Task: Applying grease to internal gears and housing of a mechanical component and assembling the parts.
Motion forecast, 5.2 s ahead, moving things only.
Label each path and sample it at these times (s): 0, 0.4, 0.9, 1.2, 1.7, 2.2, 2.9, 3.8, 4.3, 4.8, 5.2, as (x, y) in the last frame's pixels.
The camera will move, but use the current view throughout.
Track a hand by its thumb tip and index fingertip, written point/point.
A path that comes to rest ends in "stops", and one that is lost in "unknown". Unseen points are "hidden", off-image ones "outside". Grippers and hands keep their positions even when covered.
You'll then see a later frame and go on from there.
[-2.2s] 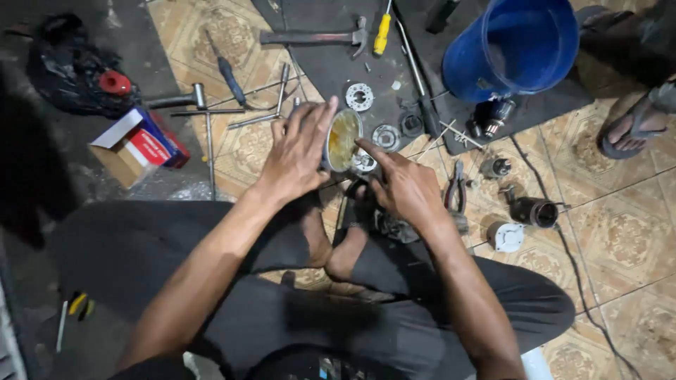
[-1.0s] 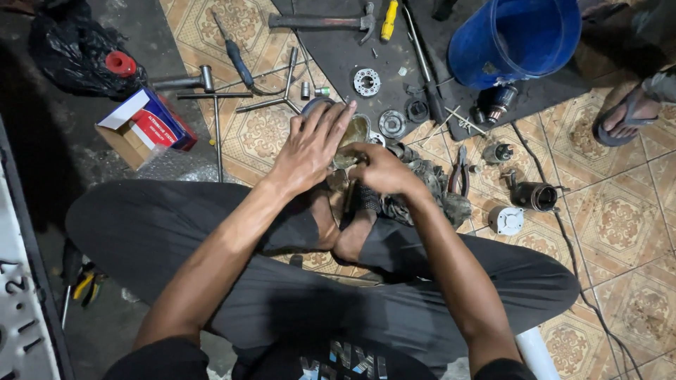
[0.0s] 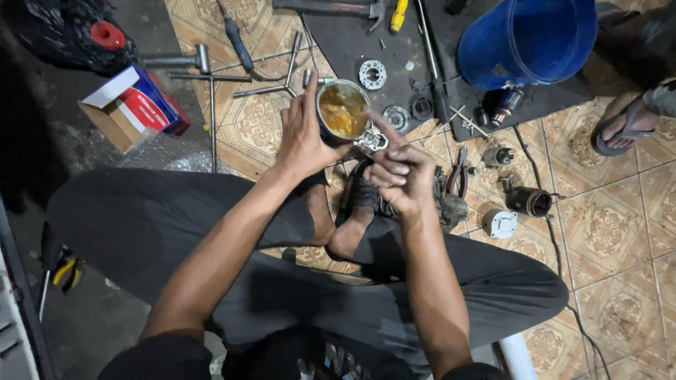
open can of grease: (342, 113) (304, 82) (300, 74) (301, 72) (302, 72) (305, 74) (306, 74) (352, 112) (350, 114) (345, 108) (326, 93)
left hand: (348, 147)/(312, 71) (332, 106)/(262, 57) (326, 100)/(255, 48) (328, 100)/(257, 47) (329, 100)/(257, 47) (333, 101)/(261, 50) (335, 103)/(263, 48) (350, 153)/(339, 78) (337, 138)/(345, 84) (343, 141)/(332, 77) (337, 134)/(303, 65)
right hand: (392, 158)/(371, 113) (373, 148)/(363, 119) (347, 154)/(353, 115) (350, 155)/(352, 121) (363, 144)/(354, 134) (359, 151)/(354, 124) (356, 138)/(351, 123) (376, 142)/(353, 101) (370, 142)/(353, 102) (354, 150)/(332, 121) (374, 122)/(345, 96)

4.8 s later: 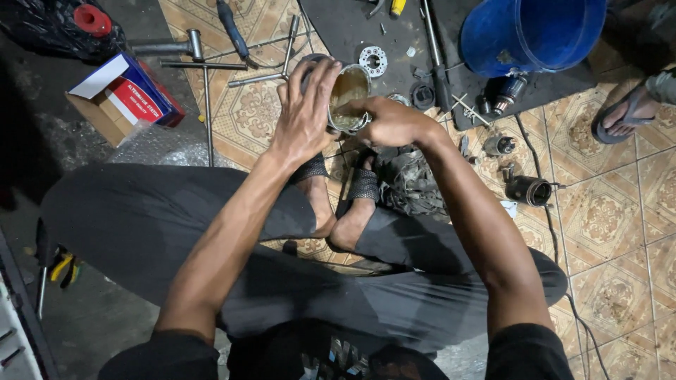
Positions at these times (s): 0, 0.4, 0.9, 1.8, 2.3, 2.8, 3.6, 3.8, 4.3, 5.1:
open can of grease: (346, 98) (327, 83) (316, 84) (258, 94) (250, 97) stops
left hand: (343, 131)/(332, 65) (336, 124)/(302, 52) (337, 117)/(287, 62) (290, 96)/(220, 70) (303, 87)/(256, 54) (302, 88)/(258, 54) (308, 90)/(270, 54) (310, 90)/(273, 56) (309, 92)/(278, 59) (310, 93)/(282, 58)
right hand: (356, 142)/(333, 112) (377, 112)/(346, 85) (419, 98)/(382, 43) (359, 145)/(361, 109) (351, 142)/(353, 115) (364, 133)/(355, 110) (371, 128)/(357, 119) (364, 129)/(355, 111) (366, 123)/(380, 136) (374, 110)/(357, 122)

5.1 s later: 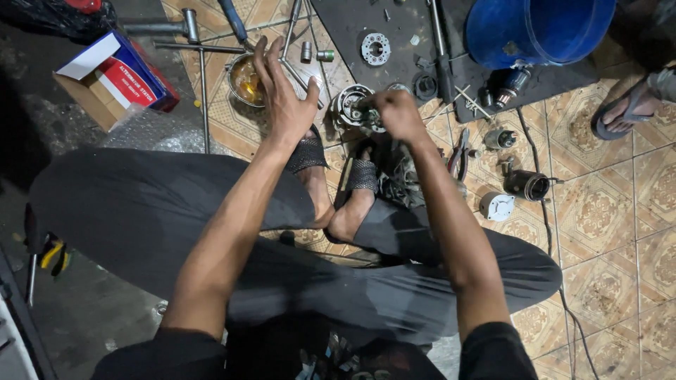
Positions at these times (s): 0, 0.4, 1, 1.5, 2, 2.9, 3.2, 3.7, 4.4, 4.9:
dirty grey rag: (407, 177) (407, 177) (407, 177) (407, 177) (435, 152) (487, 174) (484, 181) (494, 176) (470, 174) (461, 174)
left hand: (311, 78)/(282, 40) (313, 80)/(284, 43) (311, 80)/(282, 44) (317, 79)/(295, 43) (405, 177)/(403, 150) (461, 166)/(456, 167) (457, 169)/(452, 172) (454, 173)/(455, 160) (425, 174)/(427, 167) (419, 176)/(420, 166)
right hand: (376, 98)/(359, 110) (384, 106)/(359, 98) (374, 117)/(354, 106) (363, 131)/(352, 105) (441, 149)/(428, 119) (456, 182)/(453, 194) (452, 187)/(448, 194) (453, 179)/(456, 191) (437, 174)/(437, 184) (424, 177)/(418, 180)

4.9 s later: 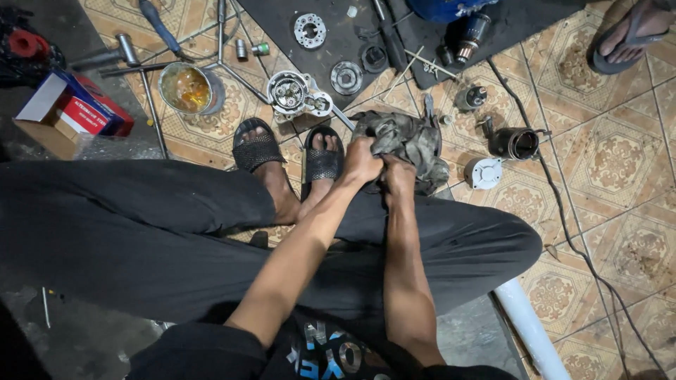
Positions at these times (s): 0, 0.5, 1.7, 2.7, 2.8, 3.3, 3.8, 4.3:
dirty grey rag: (407, 145) (402, 143) (394, 142) (382, 140) (383, 141) (367, 142) (330, 124) (330, 124)
left hand: (378, 154)/(380, 144) (370, 156)/(369, 143) (372, 156)/(368, 147) (358, 151)/(358, 142) (356, 157)/(361, 150) (360, 160)/(359, 148) (321, 194)/(324, 160) (286, 163)/(283, 120)
right hand: (384, 154)/(378, 160) (380, 158)/(373, 162) (381, 156)/(381, 159) (382, 149)/(389, 173) (379, 152)/(384, 171) (404, 132)/(398, 142) (383, 65)/(372, 46) (369, 57)/(382, 39)

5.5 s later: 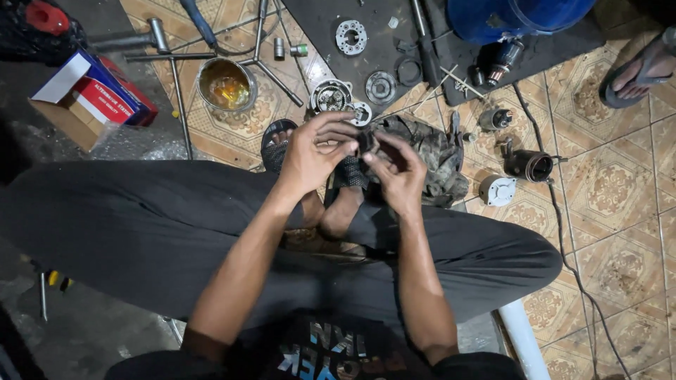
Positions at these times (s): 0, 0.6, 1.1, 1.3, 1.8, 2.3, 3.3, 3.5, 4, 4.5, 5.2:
small black rubber piece: (365, 141) (370, 115) (350, 108) (348, 109) (355, 108) (354, 112) hidden hidden hidden hidden hidden
left hand: (353, 147)/(352, 114) (334, 117)/(328, 100) (322, 115)/(316, 91) (322, 115)/(315, 91) (344, 109)/(316, 73) (348, 109)/(310, 63) (356, 108)/(303, 62) (347, 110)/(311, 66) (322, 74)/(307, 67) stops
right hand: (366, 153)/(378, 134) (368, 124)/(381, 106) (351, 117)/(359, 100) (347, 119)/(354, 102) (356, 109)/(359, 97) (353, 110)/(356, 110) (357, 117)/(364, 113) stops

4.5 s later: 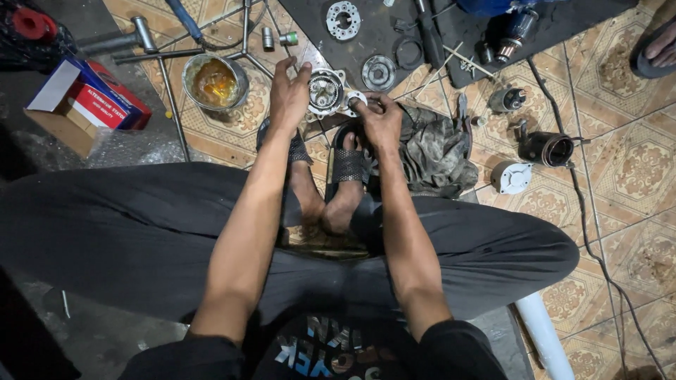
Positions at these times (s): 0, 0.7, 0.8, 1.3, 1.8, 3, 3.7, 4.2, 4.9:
dirty grey rag: (435, 151) (435, 151) (435, 151) (435, 151) (435, 151) (435, 151) (435, 151) (435, 151) (424, 132)
dark ring gear: (409, 54) (409, 54) (409, 54) (409, 54) (409, 54) (402, 123) (396, 138) (390, 132) (369, 117)
left hand: (307, 62)/(296, 57) (307, 63)/(297, 58) (306, 64)/(297, 58) (305, 64)/(296, 60) (302, 59)/(295, 50) (359, 111)/(358, 89) (380, 169)/(389, 126) (393, 172)/(397, 109) (388, 140)/(387, 97)
right hand: (354, 101)/(361, 97) (355, 101)/(361, 97) (355, 100)/(361, 98) (354, 100)/(362, 99) (414, 97)/(423, 82) (413, 126)/(411, 113) (418, 143)/(409, 133) (423, 136)/(419, 119) (453, 133)/(451, 115)

